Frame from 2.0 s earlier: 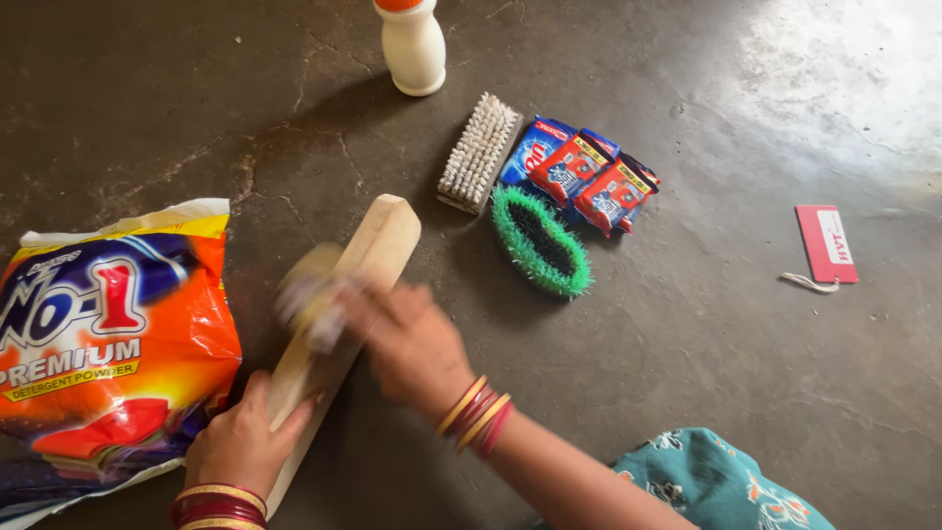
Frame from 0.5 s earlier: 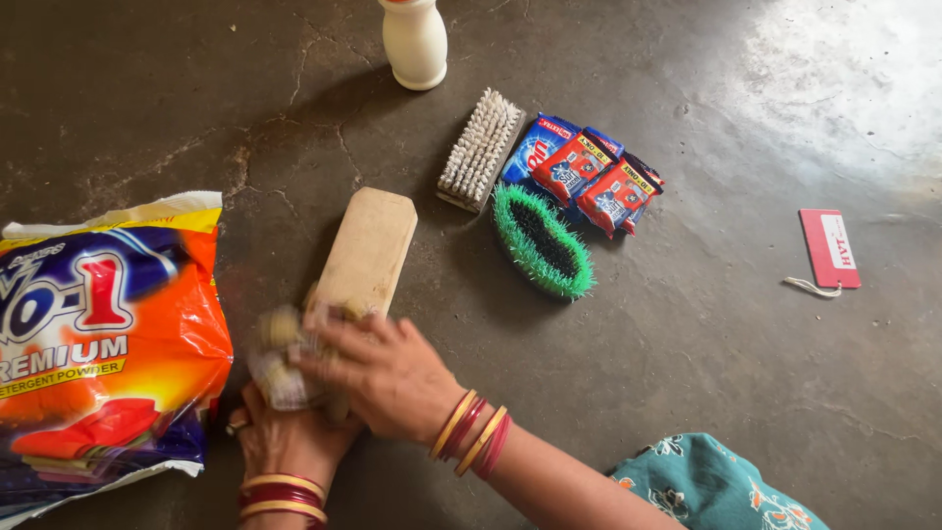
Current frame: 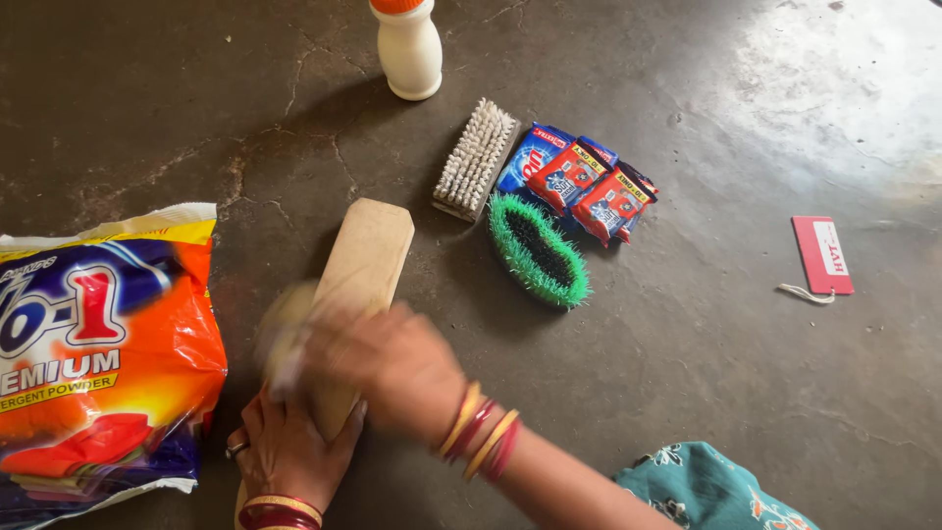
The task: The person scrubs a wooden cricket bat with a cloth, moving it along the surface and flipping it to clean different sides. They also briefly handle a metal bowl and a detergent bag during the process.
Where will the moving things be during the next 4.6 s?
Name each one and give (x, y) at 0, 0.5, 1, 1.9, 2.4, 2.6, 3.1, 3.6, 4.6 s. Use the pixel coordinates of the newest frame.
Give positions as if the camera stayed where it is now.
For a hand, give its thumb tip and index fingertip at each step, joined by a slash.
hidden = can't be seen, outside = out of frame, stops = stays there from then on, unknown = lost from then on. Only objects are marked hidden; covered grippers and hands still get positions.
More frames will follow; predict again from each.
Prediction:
wooden bat: (333, 371) (334, 385) (336, 379) (341, 370) (340, 372) (339, 370) (339, 370) (344, 371) (313, 385)
checked cloth: (299, 336) (281, 332) (297, 302) (400, 238) (359, 272) (398, 238) (416, 236) (376, 263) (264, 406)
left hand: (364, 406)/(288, 367) (347, 436)/(282, 376) (349, 432)/(282, 364) (353, 432)/(289, 358) (352, 432)/(287, 358) (354, 434)/(287, 357) (353, 431)/(285, 354) (357, 433)/(290, 358) (300, 433)/(298, 399)
right hand: (367, 375)/(304, 351) (355, 370)/(288, 348) (363, 360)/(309, 322) (433, 297)/(399, 247) (409, 317)/(365, 279) (431, 305)/(398, 245) (447, 292)/(412, 237) (425, 315)/(385, 266) (342, 421)/(259, 400)

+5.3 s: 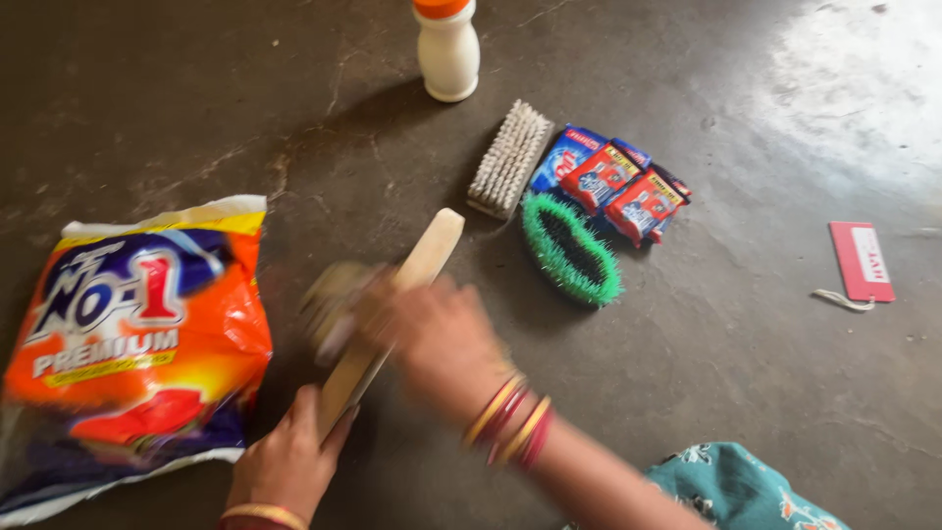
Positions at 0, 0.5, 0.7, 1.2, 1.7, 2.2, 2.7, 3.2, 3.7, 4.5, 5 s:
wooden bat: (352, 375) (346, 369) (349, 372) (352, 369) (347, 372) (358, 356) (358, 356) (352, 368) stops
checked cloth: (344, 303) (300, 369) (425, 227) (390, 252) (333, 311) (310, 358) (300, 365) (294, 381) (318, 296) (328, 312) (298, 390)
right hand: (414, 343)/(361, 307) (369, 400)/(306, 376) (463, 282)/(421, 228) (447, 291)/(400, 251) (401, 340)/(343, 303) (382, 380)/(310, 360) (371, 386)/(297, 366) (376, 389)/(299, 369) (394, 340)/(325, 304) (399, 335)/(346, 307) (373, 384)/(301, 366)

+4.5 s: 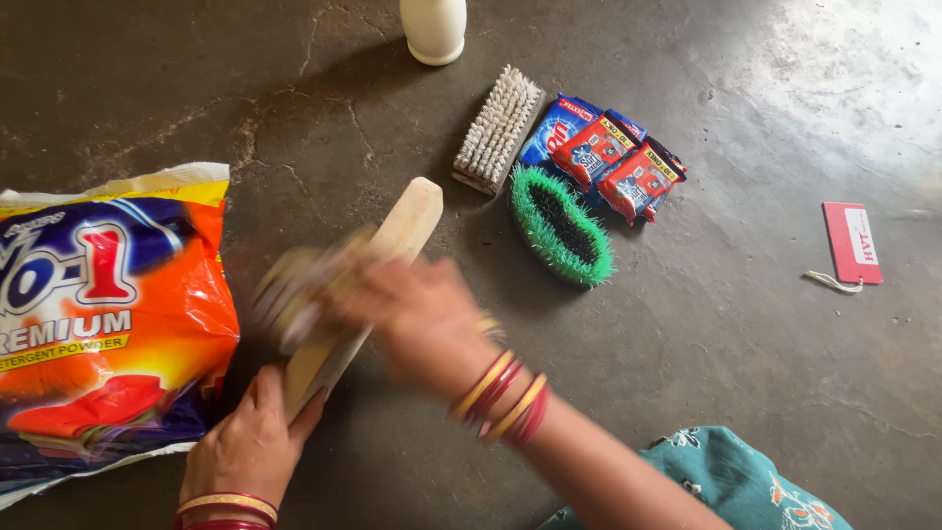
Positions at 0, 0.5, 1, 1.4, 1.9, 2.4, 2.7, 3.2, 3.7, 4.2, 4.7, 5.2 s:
wooden bat: (327, 350) (325, 352) (344, 353) (350, 341) (360, 332) (362, 327) (360, 331) (352, 339) (369, 339) (362, 326) stops
checked cloth: (306, 291) (272, 377) (326, 250) (320, 327) (426, 210) (421, 179) (297, 338) (309, 377) (351, 268) (390, 197) (429, 170) (410, 192)
left hand: (322, 396)/(274, 386) (318, 411)/(279, 382) (325, 398)/(291, 383) (362, 398)/(301, 344) (386, 392)/(309, 325) (384, 387)/(307, 324) (386, 399)/(322, 350) (381, 390)/(314, 326) (390, 389)/(318, 325) stops
right hand: (384, 318)/(327, 287) (355, 369)/(276, 350) (408, 311)/(349, 246) (368, 372)/(308, 328) (465, 281)/(421, 225) (446, 220)/(421, 162) (368, 373)/(291, 345) (370, 424)/(300, 397) (409, 329)/(365, 291) (422, 267)/(390, 208) (454, 219)/(418, 164) (439, 252)/(402, 201)

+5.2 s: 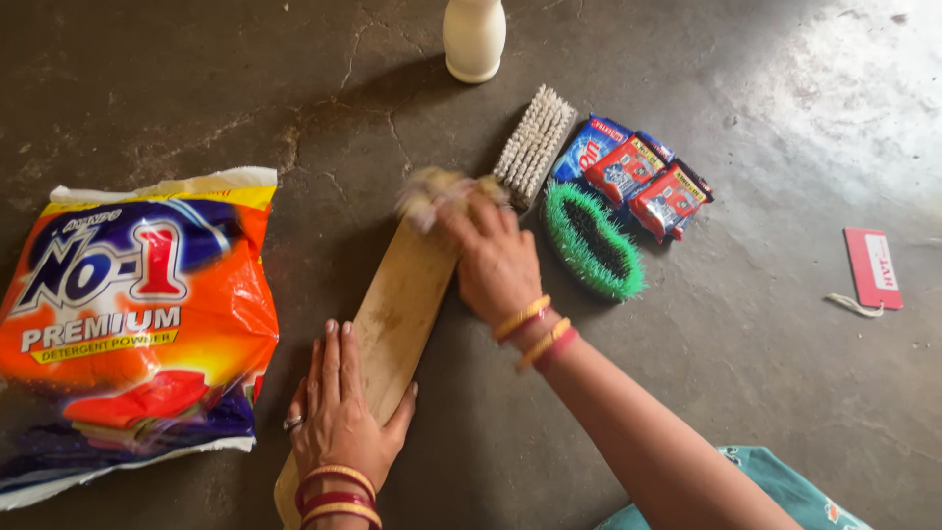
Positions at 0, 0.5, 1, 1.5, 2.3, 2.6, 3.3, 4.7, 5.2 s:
wooden bat: (391, 327) (391, 332) (379, 343) (384, 337) (381, 342) (378, 345) (378, 337) stops
checked cloth: (442, 200) (385, 266) (355, 344) (355, 336) (409, 219) (412, 215) (343, 300) (373, 222) (456, 209)
right hand: (466, 259)/(434, 208) (442, 303)/(394, 272) (420, 376)/(362, 346) (413, 360)/(359, 331) (438, 269)/(404, 221) (434, 259)/(404, 211) (378, 346)/(332, 301) (434, 279)/(388, 233) (472, 262)/(450, 202)

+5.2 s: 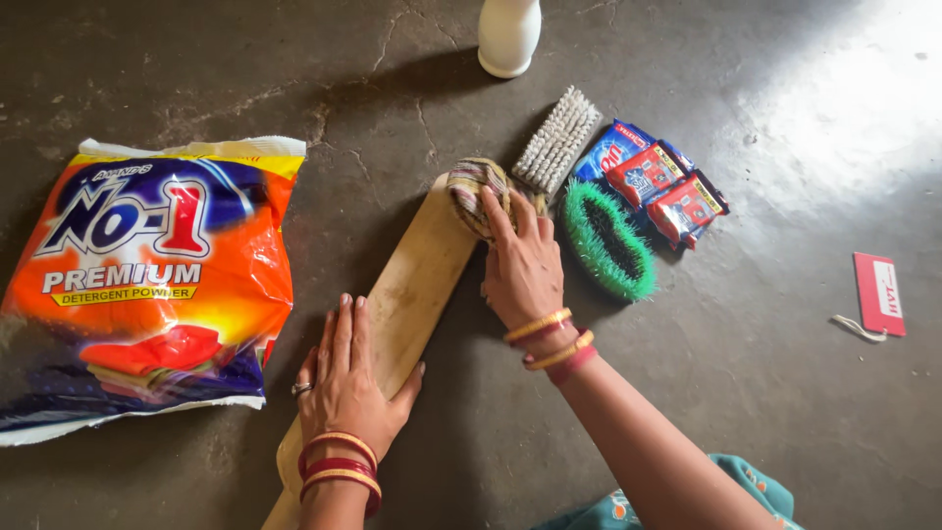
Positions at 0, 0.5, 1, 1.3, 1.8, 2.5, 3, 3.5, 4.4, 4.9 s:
wooden bat: (399, 312) (399, 315) (396, 320) (397, 319) (399, 315) (321, 315) (296, 313) (334, 378) (335, 364) (337, 362)
checked cloth: (483, 196) (450, 206) (386, 259) (438, 212) (466, 206) (310, 254) (287, 250) (340, 320) (340, 241) (385, 210)
left hand: (418, 368)/(356, 297) (415, 368)/(356, 298) (415, 369)/(353, 299) (415, 370)/(353, 299) (415, 366)/(354, 296) (350, 337)/(289, 271) (326, 328)/(263, 268) (363, 402)/(301, 335) (363, 394)/(302, 324) (359, 398)/(295, 322)
right hand: (493, 249)/(479, 187) (477, 262)/(450, 206) (439, 299)/(397, 253) (479, 273)/(456, 219) (486, 258)/(464, 199) (343, 305)/(292, 259) (324, 295)/(272, 250) (384, 360)/(344, 323) (389, 304)/(357, 261) (406, 269)/(386, 222)

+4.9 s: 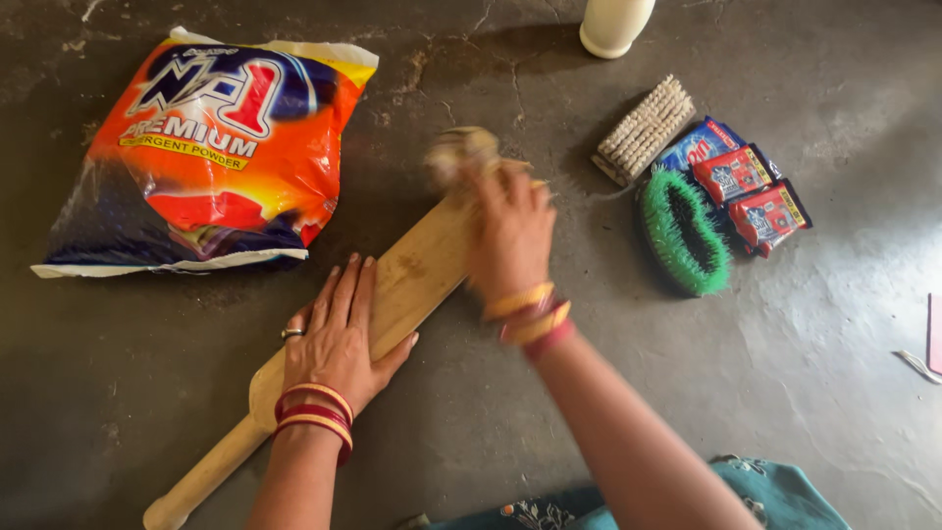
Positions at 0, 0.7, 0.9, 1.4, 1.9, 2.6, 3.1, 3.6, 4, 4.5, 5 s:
wooden bat: (395, 302) (391, 305) (395, 302) (368, 316) (353, 301) (359, 292) (367, 290) (357, 287) (347, 298) (353, 292) (354, 288)
checked cloth: (468, 162) (405, 231) (435, 207) (377, 284) (431, 126) (508, 149) (515, 71) (487, 113) (434, 156) (399, 179) (376, 218)
left hand: (409, 342)/(364, 255) (405, 346)/(369, 266) (410, 342)/(370, 255) (380, 326)/(362, 306) (372, 317)/(349, 249) (353, 319)/(337, 267) (359, 317)/(341, 269) (353, 312)/(336, 260) (353, 311)/(331, 266) (358, 307)/(328, 274) (358, 309)/(325, 281)
right hand: (476, 224)/(467, 172) (438, 275)/(432, 230) (458, 263)/(433, 221) (419, 329)/(383, 287) (446, 193)/(431, 151) (529, 144)/(530, 124) (524, 153)/(525, 90) (501, 170)/(481, 112) (462, 213)/(436, 172) (444, 244)/(408, 199) (433, 269)/(398, 227)

